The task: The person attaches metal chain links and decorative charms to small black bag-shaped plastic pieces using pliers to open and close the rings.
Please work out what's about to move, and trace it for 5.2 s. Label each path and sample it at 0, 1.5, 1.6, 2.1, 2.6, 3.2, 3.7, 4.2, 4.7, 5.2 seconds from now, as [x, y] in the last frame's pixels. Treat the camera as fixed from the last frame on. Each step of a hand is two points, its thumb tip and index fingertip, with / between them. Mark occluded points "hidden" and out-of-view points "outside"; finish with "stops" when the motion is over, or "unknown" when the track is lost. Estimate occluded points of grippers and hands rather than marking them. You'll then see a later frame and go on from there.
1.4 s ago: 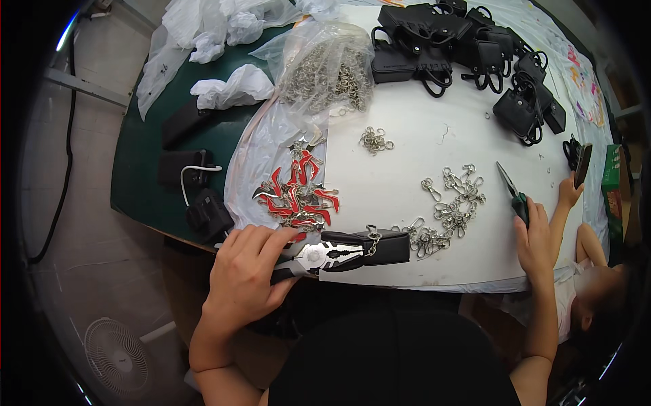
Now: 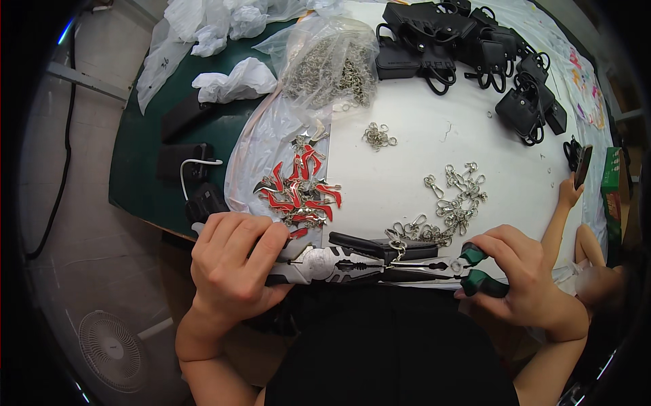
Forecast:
gray and black combination pliers: [317, 264] [357, 255] stops
green needle-nose pliers: [458, 268] [521, 189] stops
black mini handbag: [392, 249] [383, 210] [388, 214] [391, 213] [391, 213] [391, 213] [391, 213] [391, 213] [391, 213] [400, 244]
red high-heel charm with chain: hidden hidden hidden hidden [307, 162] [300, 125] [342, 152] [346, 164] [389, 212] [426, 200]
small silver jump ring: hidden hidden hidden hidden [457, 175] [465, 172] [405, 199] [406, 184] [435, 170] [412, 199]
left hand: [290, 264]/[282, 228] [366, 224]/[376, 188] [371, 230]/[382, 189] outside [309, 177]/[301, 158] [307, 129]/[307, 128] [357, 167]/[351, 153] [362, 175]/[352, 164] [394, 223]/[377, 205] [400, 260]/[380, 227]
right hand: [460, 293]/[474, 243] [513, 207]/[533, 187] [510, 203]/[530, 182] [431, 183]/[431, 175] [460, 183]/[461, 180] [468, 174]/[466, 174] [411, 200]/[409, 197] [413, 186]/[409, 181] [439, 176]/[430, 170] [421, 198]/[415, 193]

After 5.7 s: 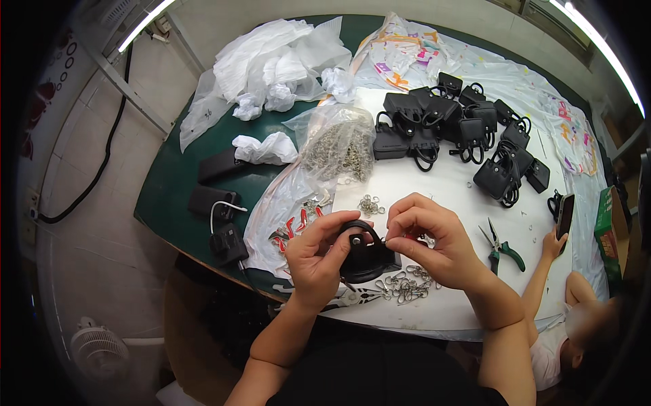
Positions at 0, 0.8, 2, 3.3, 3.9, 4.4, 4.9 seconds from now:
gray and black combination pliers: [344, 296] [344, 296] [344, 296] [336, 325] [338, 324] [323, 317] [316, 325]
green needle-nose pliers: [497, 247] [497, 247] [497, 247] [497, 247] [497, 247] [507, 249] [429, 336]
black mini handbag: [366, 258] [364, 285] [366, 278] [379, 301] [381, 301] [365, 294] [366, 305]
red high-heel charm with chain: [419, 239] hidden hidden hidden [408, 320] [395, 310] [394, 325]
small silver jump ring: [384, 242] hidden [373, 270] [392, 328] [390, 328] [374, 319] [372, 334]
left hand: [353, 236]/[354, 212] [353, 267]/[346, 253] [354, 278]/[362, 268] [318, 342]/[299, 322] [316, 333]/[302, 315] [308, 327]/[304, 297] [316, 336]/[295, 307]
right hand: [388, 249]/[389, 242] [372, 267]/[369, 253] [379, 273]/[383, 268] [394, 328]/[399, 322] [407, 329]/[416, 306] [512, 274]/[524, 246] [436, 344]/[448, 311]

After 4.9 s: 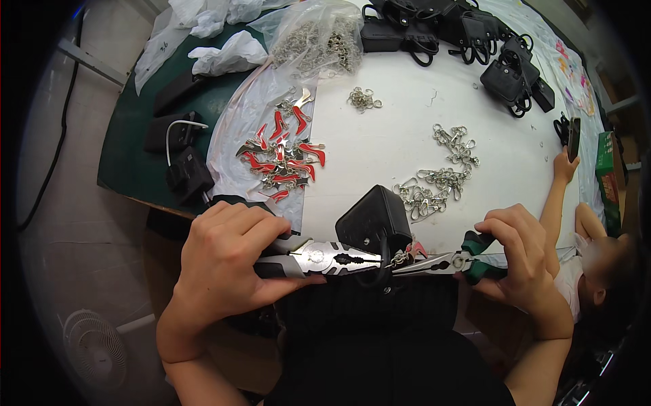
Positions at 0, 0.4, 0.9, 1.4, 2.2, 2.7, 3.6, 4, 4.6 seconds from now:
gray and black combination pliers: [310, 259] [305, 266] [305, 259] [315, 232] [337, 214] stops
green needle-nose pliers: [460, 262] [455, 265] [454, 261] [475, 239] [506, 189] [516, 173] stops
black mini handbag: [375, 223] [371, 230] [365, 215] [390, 225] [395, 231] [399, 244] [353, 286] [194, 301] hidden
red high-heel charm with chain: [417, 250] [412, 257] [410, 248] [414, 250] [421, 252] [437, 283] [378, 315] hidden hidden
small silver jump ring: [389, 265] [384, 273] [387, 260] [413, 233] [392, 209] hidden hidden hidden hidden
left hand: [311, 277]/[276, 238] [306, 285]/[272, 243] [301, 267]/[267, 225] [317, 257]/[289, 218] [378, 234]/[375, 215] [387, 253]/[389, 229] [304, 317]/[300, 294] [207, 315]/[194, 294] [347, 164]/[342, 144]
right hand: [464, 273]/[483, 225] [459, 271]/[482, 226] [441, 291]/[462, 243] [465, 266]/[486, 221] [497, 214]/[511, 191] [404, 249]/[407, 223] [400, 307]/[393, 269] [460, 132]/[455, 128] [403, 195]/[402, 186]

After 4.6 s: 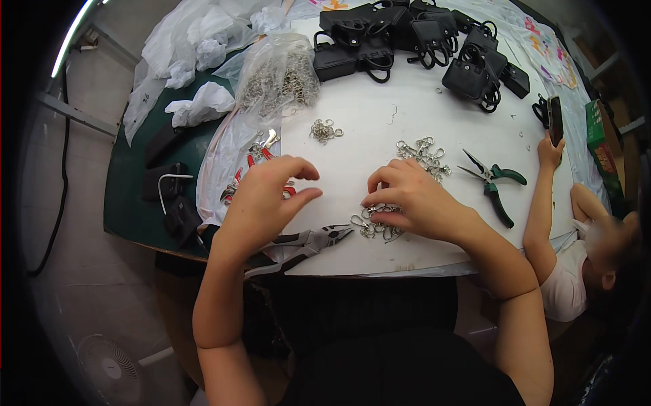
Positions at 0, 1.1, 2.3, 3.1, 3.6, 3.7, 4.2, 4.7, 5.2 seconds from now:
black mini handbag: [374, 55] [374, 55] [374, 55] [374, 55] [374, 55] [374, 55] [373, 51] [401, 168] [365, 225]
silver swivel clasp with chain: hidden [429, 141] [392, 150] [386, 160] [380, 162] [373, 164] [424, 157] [425, 166] [411, 223]
small silver jump ring: hidden hidden hidden [393, 187] [384, 182] [390, 174] [422, 139] [424, 160] [410, 219]
left hand: [316, 196]/[310, 178] [405, 151]/[402, 136] [383, 143]/[391, 142] [378, 155]/[384, 151] [373, 159]/[380, 154] [365, 158]/[375, 154] [373, 72]/[368, 57] [393, 167]/[398, 127] [348, 213]/[374, 165]
right hand: [377, 216]/[375, 208] [433, 134]/[431, 125] [399, 168]/[393, 163] [400, 189]/[395, 185] [392, 184]/[387, 176] [397, 178]/[395, 171] [428, 146]/[429, 143] [431, 168]/[426, 159] [416, 224]/[417, 215]

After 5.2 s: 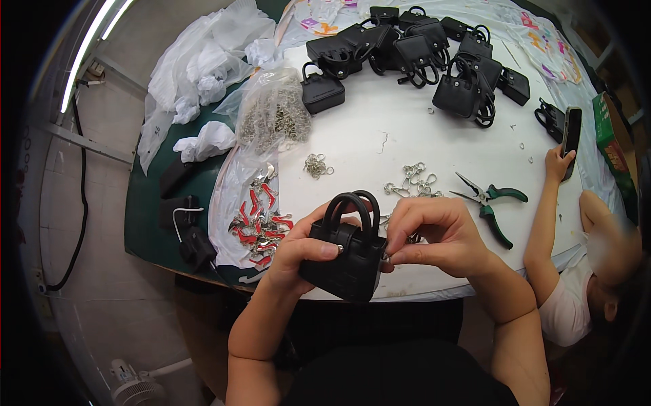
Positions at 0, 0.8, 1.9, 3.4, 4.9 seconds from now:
gray and black combination pliers: [255, 277] [255, 277] hidden [297, 310] [277, 310]
green needle-nose pliers: [483, 197] [483, 197] [483, 197] [483, 197] [386, 308]
black mini handbag: [343, 261] [326, 277] [342, 265] [320, 315] [311, 310]
silver swivel clasp with chain: [387, 259] [378, 261] hidden hidden [351, 303]
small silver jump ring: [386, 255] [378, 258] hidden hidden [331, 309]
left hand: [327, 251]/[359, 200] [320, 268]/[359, 216] [328, 295]/[316, 228] [282, 322]/[262, 315] [259, 313]/[251, 294]
right hand: [392, 259]/[391, 251] [381, 264]/[383, 255] [363, 250]/[365, 244] [367, 305]/[368, 302] [418, 316]/[411, 277]

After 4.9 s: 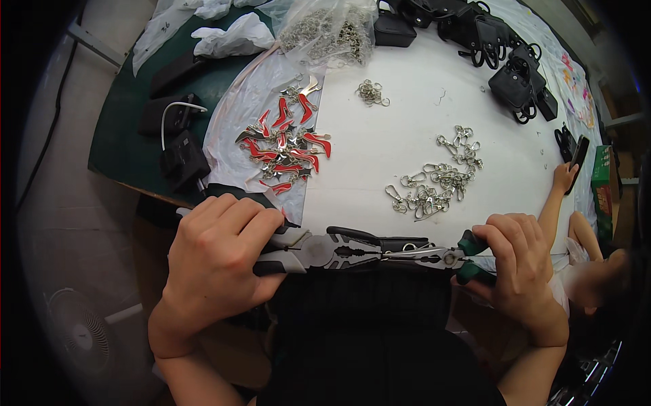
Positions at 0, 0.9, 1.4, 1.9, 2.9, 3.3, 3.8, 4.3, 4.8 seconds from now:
gray and black combination pliers: [311, 252] [317, 257] [326, 213] [350, 191] stops
green needle-nose pliers: [453, 258] [459, 261] [494, 213] [469, 223] [528, 173] stops
black mini handbag: [387, 250] [390, 238] [435, 206] [422, 210] [397, 144] stops
red high-heel charm with chain: hidden hidden hidden hidden hidden [304, 109] [310, 120] [347, 119] [341, 122]
silver swivel clasp with chain: [412, 249] [423, 249] [459, 189] [420, 201] hidden hidden hidden hidden hidden
left hand: [270, 255]/[270, 226] [272, 261]/[277, 221] [323, 235]/[303, 203] [391, 247]/[380, 183] [294, 116]/[294, 97] [315, 119]/[296, 111] [308, 124]/[303, 119] [343, 124]/[350, 115] [370, 131]/[373, 122]
right hand: [458, 276]/[481, 227] [457, 286]/[477, 234] [486, 245]/[509, 205] [453, 257]/[479, 208] [384, 114]/[388, 105] [412, 127]/[410, 121] [404, 116]/[399, 111] [406, 127]/[396, 118] [404, 120]/[394, 115]

